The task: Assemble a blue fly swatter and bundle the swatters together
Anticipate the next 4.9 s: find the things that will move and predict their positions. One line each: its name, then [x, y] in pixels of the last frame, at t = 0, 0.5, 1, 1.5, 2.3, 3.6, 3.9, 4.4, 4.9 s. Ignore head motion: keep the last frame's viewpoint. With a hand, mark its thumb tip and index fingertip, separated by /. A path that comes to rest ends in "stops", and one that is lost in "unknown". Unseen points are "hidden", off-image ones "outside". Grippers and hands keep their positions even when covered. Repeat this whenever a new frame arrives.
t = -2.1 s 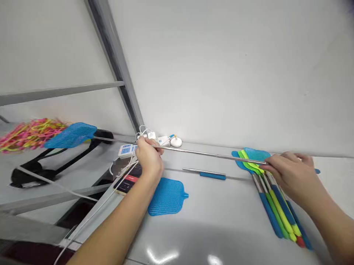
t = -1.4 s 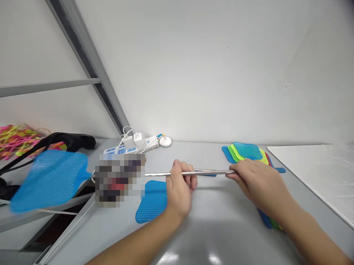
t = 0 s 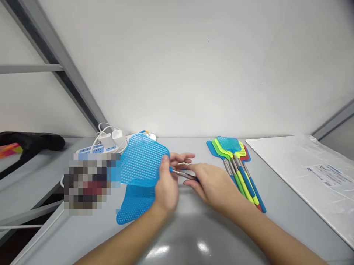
blue telescopic fly swatter: [171, 170] [166, 164] [239, 161] [238, 160] [242, 165] stops
telescopic metal handle with blue grip: [180, 168] [180, 168] [180, 168] [180, 168] [184, 162] [204, 153] [199, 161] [196, 171] [188, 172]
left hand: [165, 155]/[180, 163] [165, 151]/[182, 158] [217, 206]/[215, 202] [209, 198]/[206, 195] [187, 176]/[189, 173] [195, 174]/[198, 177] [194, 171]/[201, 170] [190, 168]/[196, 173] [150, 158]/[174, 163]
right hand: [187, 179]/[188, 174] [189, 182]/[187, 191] [252, 169]/[247, 178] [225, 166]/[230, 162] [188, 167]/[193, 173] [203, 152]/[194, 160] [192, 161]/[182, 163] [224, 139]/[210, 149] [206, 156]/[196, 173]

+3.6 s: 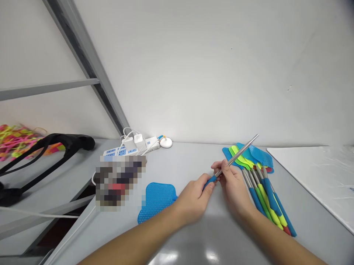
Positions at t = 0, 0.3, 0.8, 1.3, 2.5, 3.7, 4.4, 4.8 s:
blue mesh swatter head: [157, 201] [157, 201] [157, 201] [157, 201] [162, 197] [165, 177] [154, 175] [154, 189]
telescopic metal handle with blue grip: [228, 164] [224, 172] [220, 182] [213, 184] [213, 176] [221, 181] [213, 180] [205, 190]
left hand: [214, 183]/[217, 187] [215, 181]/[221, 180] [211, 177]/[216, 182] [172, 164]/[194, 171] [184, 202]/[176, 179] [202, 204]/[202, 189] [184, 166]/[180, 169] [180, 162]/[179, 168]
right hand: [224, 161]/[213, 168] [212, 170]/[200, 171] [247, 149]/[231, 159] [226, 165]/[215, 183] [205, 173]/[201, 168] [204, 216]/[202, 191] [200, 179]/[197, 180] [192, 191]/[187, 190]

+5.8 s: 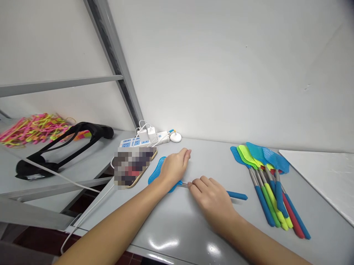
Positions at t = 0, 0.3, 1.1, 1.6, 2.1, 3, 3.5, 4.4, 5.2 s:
blue mesh swatter head: [163, 174] [175, 178] [179, 187] [180, 192] [187, 161] [188, 156] [168, 159] [112, 157] [102, 139]
telescopic metal handle with blue grip: [215, 191] [226, 182] [227, 176] [229, 177] [235, 170] [233, 172] [229, 169] [229, 172] [234, 166]
left hand: [189, 152]/[189, 158] [179, 144]/[183, 146] [192, 175]/[185, 171] [196, 180]/[190, 177] [192, 160]/[194, 158] [193, 157]/[186, 140] [189, 164]/[192, 166] [185, 168]/[180, 170] [196, 163]/[183, 164]
right hand: [197, 189]/[190, 189] [207, 177]/[202, 176] [209, 176]/[203, 176] [207, 183]/[202, 184] [215, 169]/[214, 165] [217, 169]/[218, 172] [225, 169]/[227, 173] [265, 180]/[270, 184] [313, 183]/[321, 191]

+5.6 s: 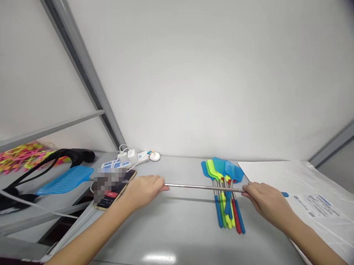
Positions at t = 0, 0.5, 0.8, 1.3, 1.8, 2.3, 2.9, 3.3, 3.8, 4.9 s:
blue mesh swatter head: [66, 180] [100, 176] [120, 188] [127, 188] [156, 202] [220, 162] [231, 165] [218, 165] [173, 170] [178, 166]
telescopic metal handle with blue grip: [194, 187] [193, 191] [195, 200] [204, 201] [203, 207] [227, 193] [230, 194] [215, 194] [164, 209] [179, 215]
bunch of colorful fly swatters: [225, 191] [225, 191] [225, 191] [225, 191] [225, 191] [225, 191] [225, 191] [215, 186] [172, 195] [170, 197]
left hand: [172, 187]/[161, 189] [158, 185]/[149, 185] [175, 199]/[172, 189] [127, 178]/[134, 178] [154, 192]/[158, 191] [209, 216]/[214, 214] [212, 189]/[212, 184] [216, 187]/[213, 177] [167, 201]/[169, 189] [164, 200]/[167, 196]
right hand: [241, 192]/[243, 195] [227, 201]/[232, 204] [209, 203]/[213, 206] [222, 207]/[222, 205] [188, 208]/[190, 209] [226, 179]/[226, 182] [234, 184]/[234, 182] [217, 193]/[219, 182] [169, 214]/[168, 195] [178, 207]/[180, 209]

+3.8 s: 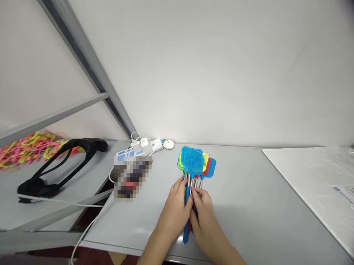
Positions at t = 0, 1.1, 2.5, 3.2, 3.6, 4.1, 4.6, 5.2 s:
blue mesh swatter head: [192, 160] [199, 156] [167, 193] [173, 177] [176, 165] [191, 159] [195, 161] [207, 165]
telescopic metal handle with blue grip: [188, 200] [206, 208] [234, 218] [217, 207] [198, 210] [194, 199] [196, 201] [191, 200]
bunch of colorful fly swatters: [194, 185] [192, 188] [191, 191] [191, 191] [191, 191] [188, 188] [192, 187] [199, 191]
left hand: [190, 193]/[190, 180] [186, 191]/[189, 187] [160, 195]/[163, 182] unknown
right hand: [194, 206]/[190, 187] [203, 200]/[206, 202] [221, 213]/[216, 204] [209, 205]/[210, 206] [196, 215]/[200, 222] [195, 193]/[195, 186] [195, 202]/[194, 192] [205, 214]/[196, 205]

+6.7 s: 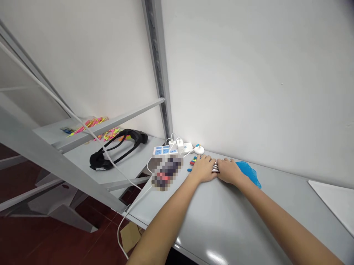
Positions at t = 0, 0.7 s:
right hand: [216, 171]/[217, 165] [228, 197]/[226, 178]

